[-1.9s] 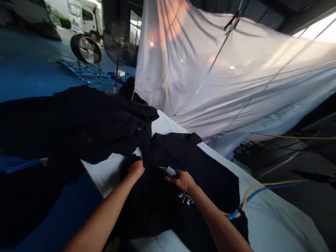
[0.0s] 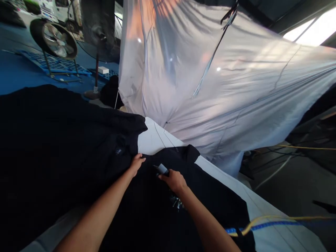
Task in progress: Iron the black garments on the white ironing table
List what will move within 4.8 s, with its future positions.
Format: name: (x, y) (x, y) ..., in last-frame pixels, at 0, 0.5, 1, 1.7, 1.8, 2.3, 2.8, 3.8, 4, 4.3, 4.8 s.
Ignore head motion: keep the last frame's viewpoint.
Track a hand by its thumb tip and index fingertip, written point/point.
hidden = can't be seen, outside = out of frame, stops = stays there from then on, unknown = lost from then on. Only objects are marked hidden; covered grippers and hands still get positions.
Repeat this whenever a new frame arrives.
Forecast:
steam iron with grey handle: (169, 183) (167, 167) (171, 205) outside outside outside outside outside stops
black collared shirt: (173, 203) (169, 207) (169, 222) (170, 243) (170, 242) outside outside (178, 251) outside outside (188, 251)
left hand: (145, 158)/(144, 156) (142, 164)/(140, 161) (136, 178)/(137, 177) (136, 184)/(141, 177) (136, 187)/(139, 177) (137, 218)/(149, 215) (135, 210)/(141, 205) (120, 208)/(119, 198) (116, 210)/(120, 195) (118, 210)/(121, 201) (128, 236)/(138, 212)
right hand: (160, 176)/(166, 176) (158, 164)/(165, 164) (159, 201)/(166, 195) outside outside outside outside outside outside outside (176, 219)/(174, 205)

